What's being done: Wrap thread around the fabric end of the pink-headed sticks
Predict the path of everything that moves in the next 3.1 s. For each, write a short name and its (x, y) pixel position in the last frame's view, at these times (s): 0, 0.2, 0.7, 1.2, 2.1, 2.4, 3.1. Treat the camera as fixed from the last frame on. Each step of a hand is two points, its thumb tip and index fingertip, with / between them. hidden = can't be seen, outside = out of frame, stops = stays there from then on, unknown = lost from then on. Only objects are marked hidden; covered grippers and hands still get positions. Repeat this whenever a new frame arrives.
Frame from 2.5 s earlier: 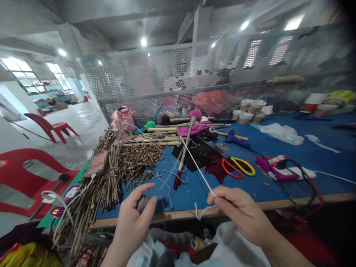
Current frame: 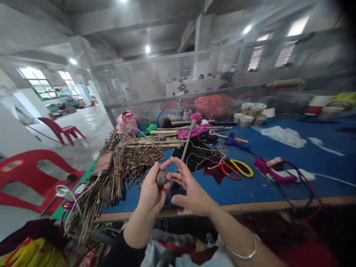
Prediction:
gray yarn ball: (162, 178) (163, 173) (178, 184) (175, 178) (177, 186) (174, 185) (173, 196)
left hand: (158, 163)/(163, 166) (156, 167)/(160, 165) (179, 190)/(178, 177) (175, 182)/(171, 173) (179, 194)/(174, 183) (178, 196)/(173, 184) (174, 209)/(170, 195)
right hand: (176, 197)/(179, 158) (174, 188)/(181, 163) (187, 184)/(185, 189) (178, 195)/(177, 205) (184, 197)/(183, 206) (184, 196)/(184, 205) (182, 207)/(184, 217)

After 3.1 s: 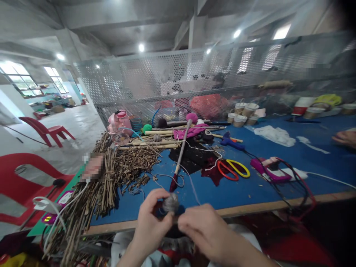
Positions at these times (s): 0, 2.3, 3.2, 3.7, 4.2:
gray yarn ball: (171, 203) hidden hidden hidden (201, 152)
white string: (206, 151) hidden (193, 145) (185, 141) (186, 128)
right hand: (181, 216)/(183, 226) (183, 140)/(186, 128) (173, 132)/(174, 136) (167, 119)/(167, 123) (174, 82)/(172, 87)

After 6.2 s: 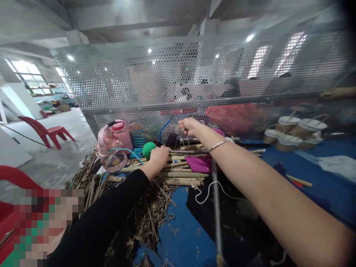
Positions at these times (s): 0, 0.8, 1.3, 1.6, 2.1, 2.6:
small gray yarn ball: hidden hidden (213, 162) (267, 201) (247, 209) (247, 209)
left hand: (164, 155)/(166, 153) (167, 139)/(161, 138) unknown
right hand: (180, 124)/(178, 125) (178, 133)/(181, 127) (220, 182)/(207, 159) (288, 231)/(268, 209) (219, 193)/(214, 180) (178, 145)/(182, 148)

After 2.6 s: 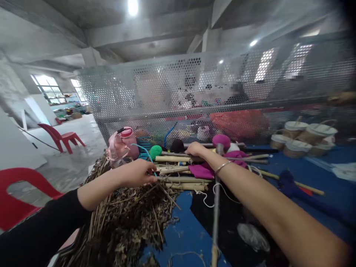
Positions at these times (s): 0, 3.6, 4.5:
pink-headed stick with maroon fabric end: (216, 204) (205, 148) (202, 149)
tangled gray yarn: hidden (156, 171) (134, 162)
left hand: (157, 180)/(157, 174) (150, 174)/(144, 178) (133, 160)/(131, 161)
right hand: (182, 150)/(186, 153) (186, 143)/(189, 146) (177, 168)/(170, 161)

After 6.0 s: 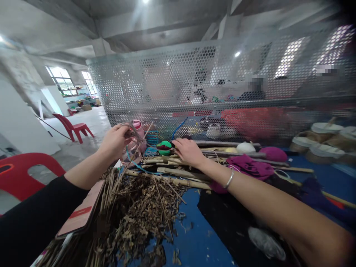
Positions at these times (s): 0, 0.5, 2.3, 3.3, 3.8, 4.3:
pink-headed stick with maroon fabric end: (220, 153) (222, 154) (241, 171) (241, 171) hidden hidden
tangled gray yarn: (133, 139) (135, 146) (185, 223) (172, 156) (160, 96) (184, 99)
left hand: (131, 127)/(131, 128) (139, 136)/(134, 140) (179, 215)/(180, 213) unknown
right hand: (176, 151)/(174, 144) (173, 148)/(170, 136) unknown

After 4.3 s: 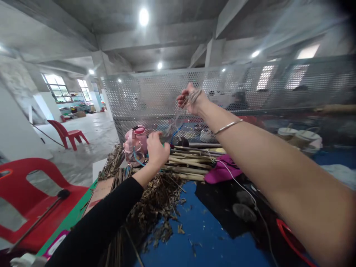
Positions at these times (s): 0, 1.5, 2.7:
tangled gray yarn: (184, 110) (207, 145) (201, 138)
thin wooden twig: (132, 245) (143, 221) (139, 213)
left hand: (166, 144)/(165, 136) (140, 219)/(150, 216) (145, 118)/(148, 122)
right hand: (188, 77)/(180, 91) (205, 113)/(199, 129) (190, 119)/(193, 124)

